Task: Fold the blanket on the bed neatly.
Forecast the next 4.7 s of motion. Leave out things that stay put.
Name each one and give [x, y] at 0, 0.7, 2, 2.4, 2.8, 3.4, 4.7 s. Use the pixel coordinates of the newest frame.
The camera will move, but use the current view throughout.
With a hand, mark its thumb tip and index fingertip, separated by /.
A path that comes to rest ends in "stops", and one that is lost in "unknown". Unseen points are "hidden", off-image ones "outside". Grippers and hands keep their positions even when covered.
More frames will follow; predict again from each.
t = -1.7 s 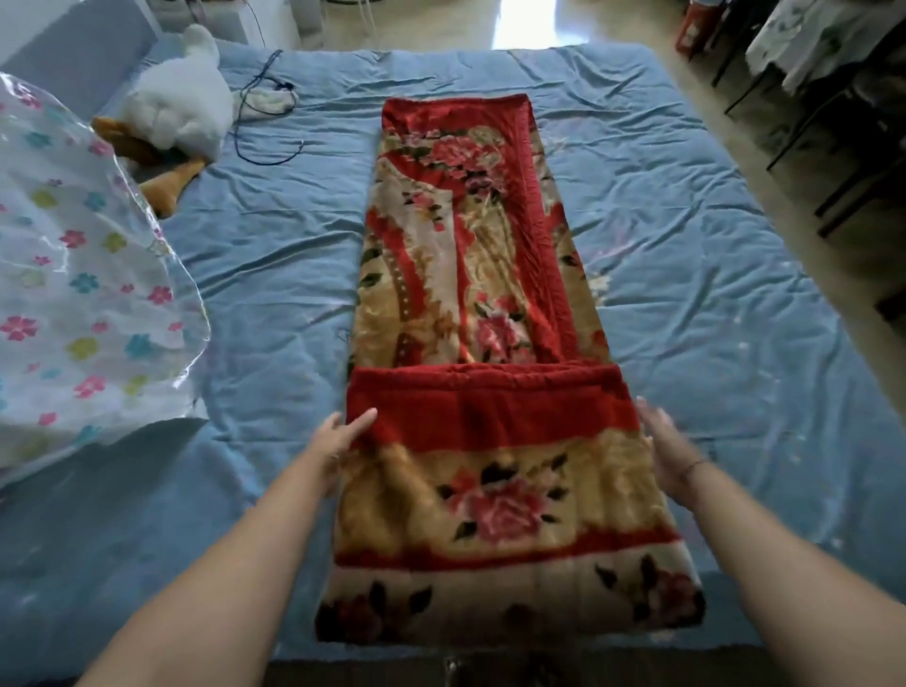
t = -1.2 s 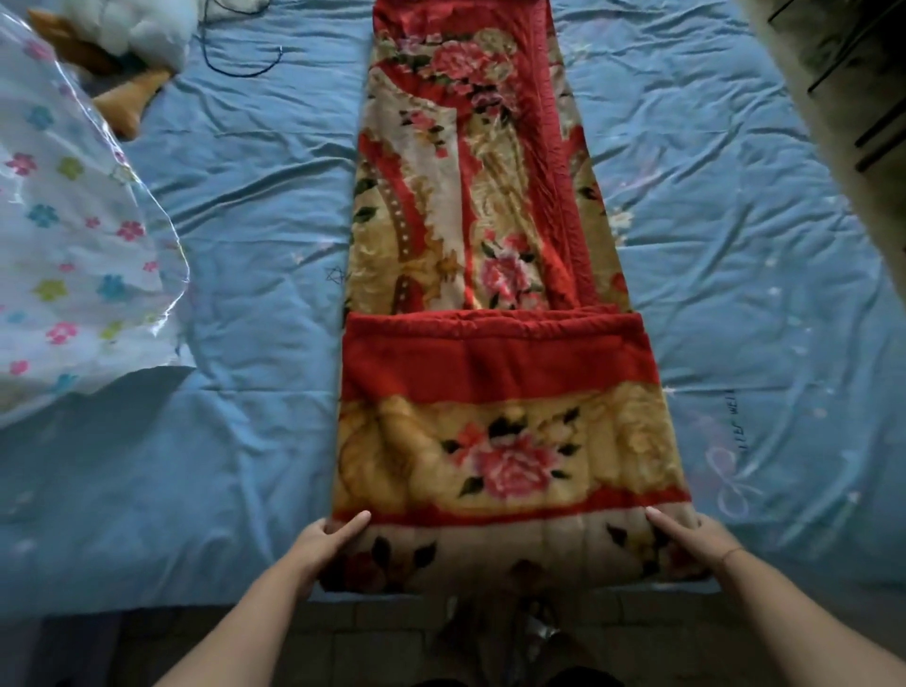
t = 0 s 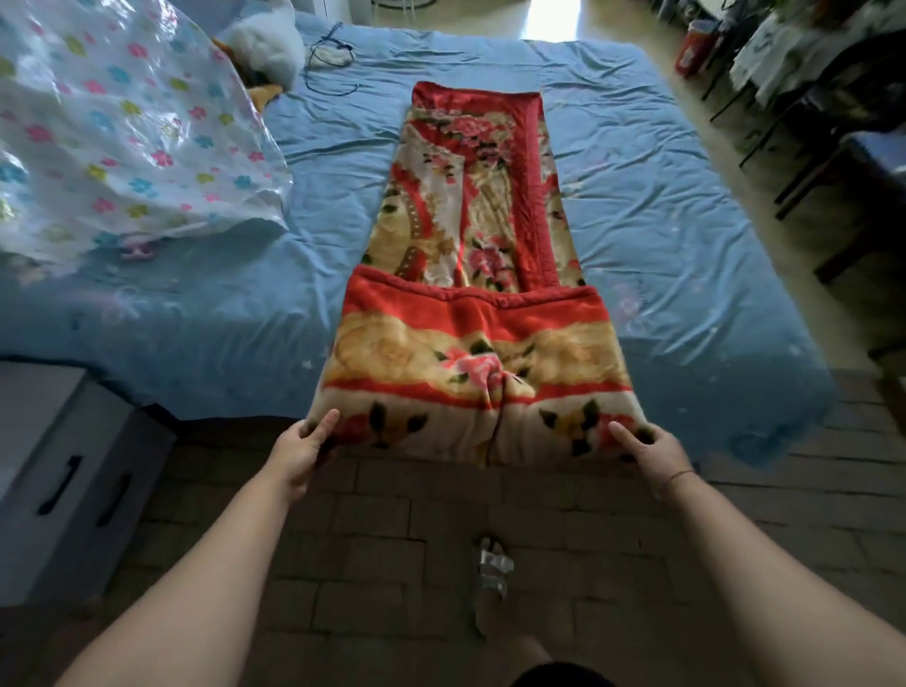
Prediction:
red and gold floral blanket: [478, 290] [471, 324] [470, 219] [469, 217] [481, 213] [472, 298] [480, 175]
left hand: [337, 411]/[340, 413] [301, 443]/[305, 437] [387, 269]/[367, 287] [373, 305]/[358, 330] [366, 296]/[363, 308] [334, 404]/[329, 416] [347, 78]/[352, 90]
right hand: [610, 426]/[614, 431] [664, 454]/[647, 457] [544, 261]/[574, 283] [553, 307]/[566, 330] [580, 303]/[587, 319] [611, 416]/[617, 425] [603, 120]/[611, 113]

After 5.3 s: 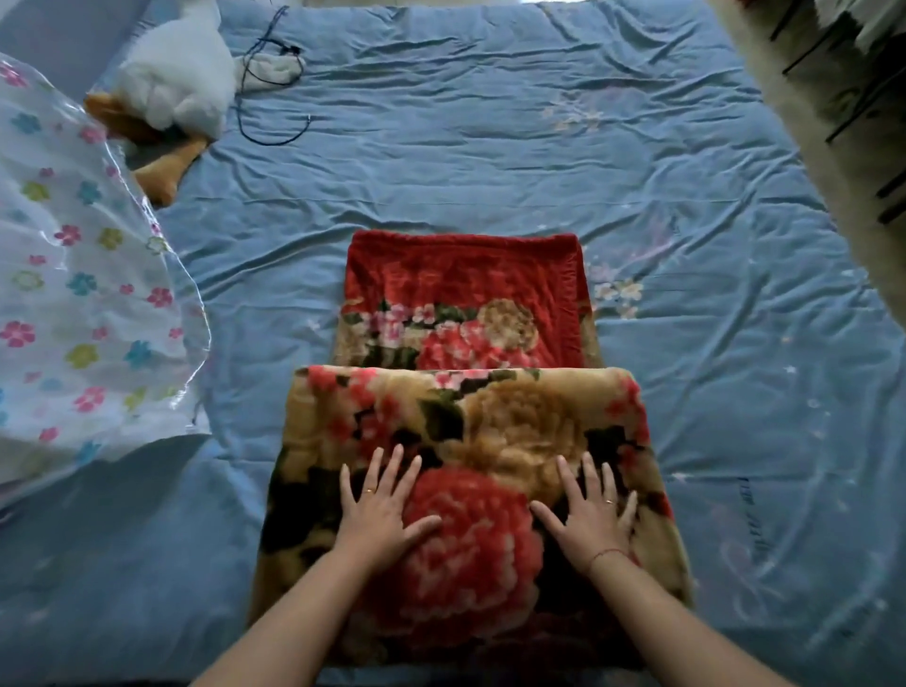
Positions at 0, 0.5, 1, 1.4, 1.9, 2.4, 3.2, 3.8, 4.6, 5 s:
red and gold floral blanket: [467, 460] [467, 460] [479, 523] [485, 657] outside [467, 433] [458, 386] [446, 391] [540, 472] [551, 497]
left hand: [440, 516]/[416, 449] [326, 532]/[266, 533] [287, 682]/[291, 668] outside outside [311, 290]/[286, 277] [394, 359]/[364, 330] [355, 403]/[299, 396] [427, 412]/[388, 402] [445, 448]/[397, 409]
right hand: [529, 498]/[559, 454] [619, 543]/[651, 546] outside/[670, 683] outside outside [662, 257]/[642, 268] [496, 359]/[518, 332] [584, 434]/[583, 430] [655, 628]/[649, 605] [676, 540]/[729, 517]

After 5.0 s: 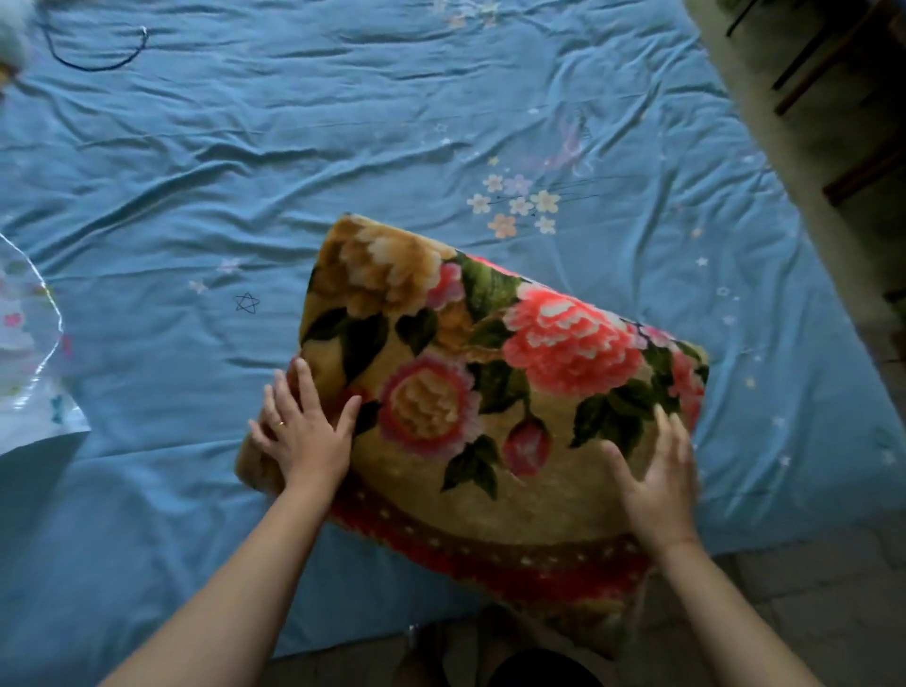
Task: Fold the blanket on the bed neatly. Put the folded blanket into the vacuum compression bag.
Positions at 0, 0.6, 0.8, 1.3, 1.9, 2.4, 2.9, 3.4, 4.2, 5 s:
red and gold floral blanket: [481, 425] [494, 417] [445, 399] [334, 350] [334, 350] [334, 350] [334, 350] [334, 350] [392, 377] [342, 378]
flower-print plastic vacuum bag: [28, 354] [28, 354] [28, 354] [28, 354] outside outside outside outside [31, 260] [17, 274]
left hand: [359, 395]/[298, 364] [276, 427]/[245, 405] [81, 504]/[60, 499] outside outside outside outside outside [104, 199]/[111, 209] [109, 269]/[115, 273]
right hand: [600, 443]/[651, 411] [437, 338]/[469, 302] [267, 359]/[293, 323] outside [12, 232]/[1, 248] [91, 350]/[161, 375] [102, 324]/[100, 323] [238, 315]/[263, 319] [333, 296]/[372, 282] [335, 298]/[333, 297]

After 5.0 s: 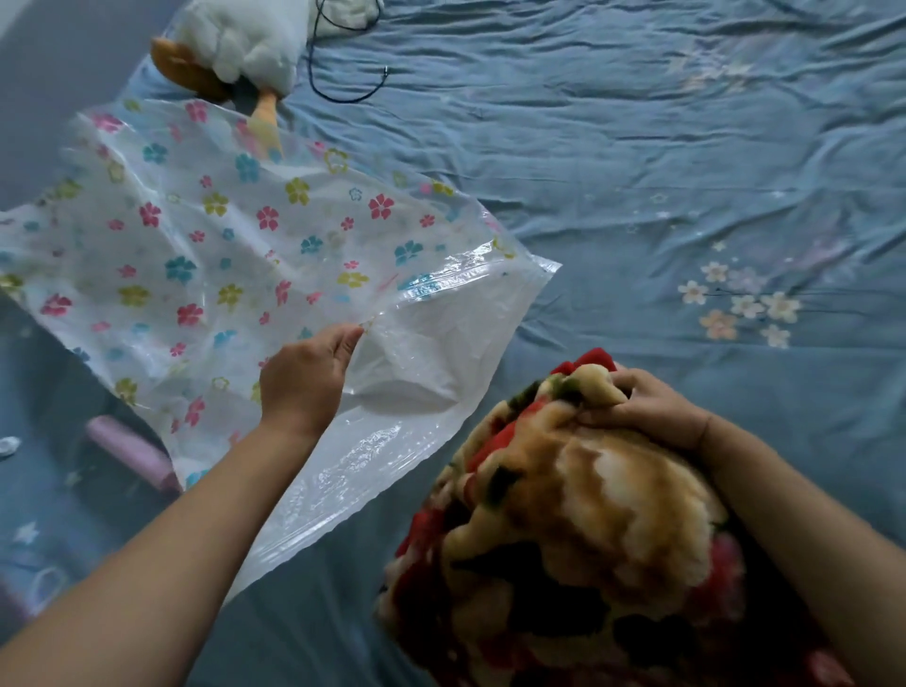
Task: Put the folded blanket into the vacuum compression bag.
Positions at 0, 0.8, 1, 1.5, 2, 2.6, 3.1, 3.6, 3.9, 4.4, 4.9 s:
red and gold floral blanket: [602, 545] outside [705, 686] [692, 652] [647, 649] [669, 611] [691, 620] [671, 618] [672, 600] [665, 607] [656, 589]
flower-print plastic vacuum bag: [262, 290] [276, 459] [273, 437] [304, 476] [283, 487] [365, 504] [505, 538] [472, 541] [462, 533] [456, 549] [471, 558]
left hand: [361, 328]/[358, 327] [520, 489]/[518, 484] [512, 457]/[508, 448] [604, 628]/[580, 584] [559, 684]/[528, 606] [565, 663]/[552, 596] outside outside outside outside outside
right hand: [585, 423]/[568, 409] [696, 540]/[656, 488] [575, 483]/[561, 433] [634, 496]/[646, 421] [636, 490]/[581, 440] [668, 489]/[611, 460] [857, 623]/[791, 572] [642, 666]/[614, 579] [644, 665]/[615, 578] [650, 672]/[619, 585] [648, 665]/[616, 578]

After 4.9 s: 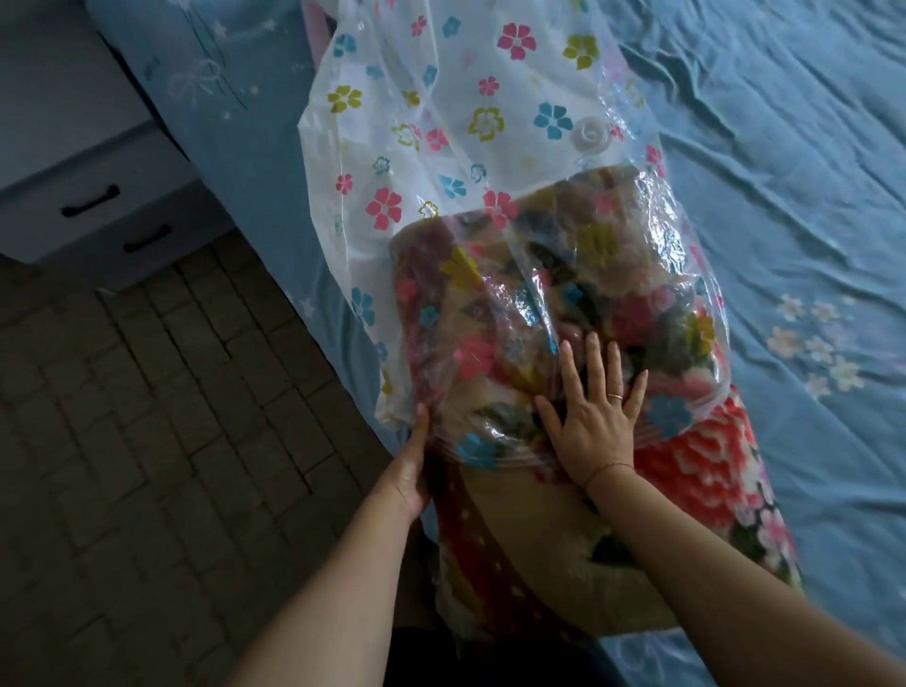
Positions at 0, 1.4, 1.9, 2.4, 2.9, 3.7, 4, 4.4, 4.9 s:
red and gold floral blanket: [573, 397] [517, 317] [588, 364] [588, 364] [588, 364] [572, 371] [582, 373] [564, 371] [559, 339]
flower-print plastic vacuum bag: [510, 220] [625, 31] [787, 124] [740, 132] [672, 193] [645, 236] [651, 242] [623, 238] [621, 167]
left hand: [433, 398]/[459, 418] [682, 199]/[650, 196] [599, 302]/[591, 247] [545, 165]/[554, 129] [432, 362]/[458, 344] [401, 383]/[416, 371] [568, 377]/[508, 314] [518, 378]/[472, 312] [494, 327]/[459, 286]
right hand: [539, 394]/[568, 344] [651, 269]/[608, 258] [711, 338]/[788, 293] [671, 289]/[672, 264] [637, 418]/[627, 389] [619, 363]/[660, 325] [626, 422]/[654, 379] [729, 405]/[702, 416] [690, 350]/[665, 354]

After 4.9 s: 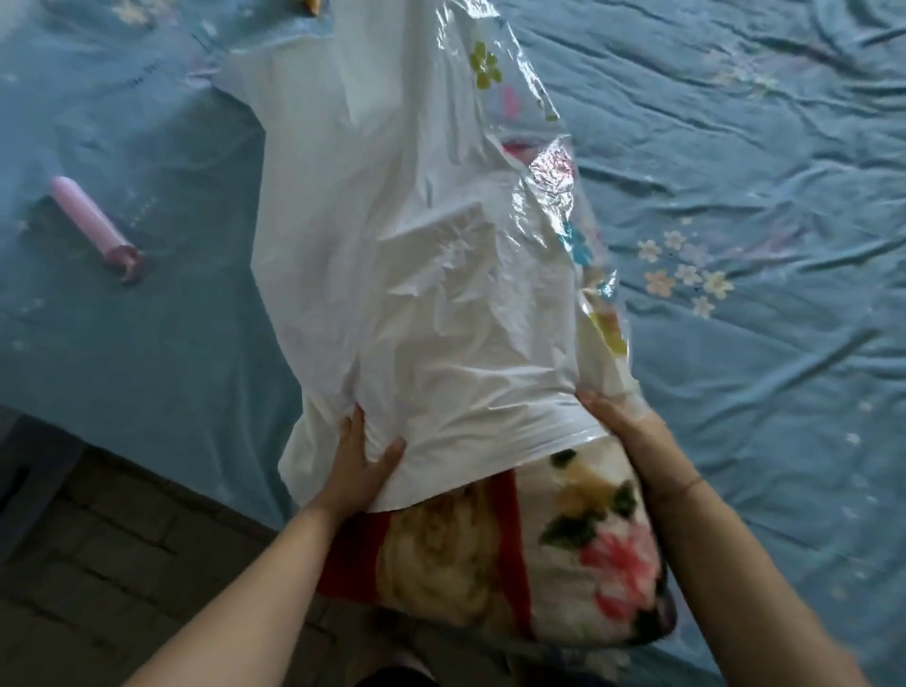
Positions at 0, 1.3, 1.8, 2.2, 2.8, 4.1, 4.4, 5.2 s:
red and gold floral blanket: [474, 425] [464, 241] [426, 235] [426, 235] [426, 235] [439, 241] [426, 235] [415, 268]
flower-print plastic vacuum bag: [439, 255] [511, 141] [491, 129] [485, 154] [500, 167] [500, 172] [478, 165] [450, 195]
left hand: [411, 435]/[361, 399] [331, 183]/[290, 176] [423, 327]/[441, 280] [397, 325]/[426, 312] [359, 411]/[372, 391] [358, 244]/[344, 244] [335, 275]/[336, 275] [330, 326]/[355, 347]
right hand: [587, 404]/[571, 386] [360, 348]/[382, 325] [494, 328]/[527, 305] [495, 402]/[492, 409] [453, 469]/[446, 473] [417, 366]/[463, 325] [440, 355]/[489, 333] [401, 322]/[468, 306]

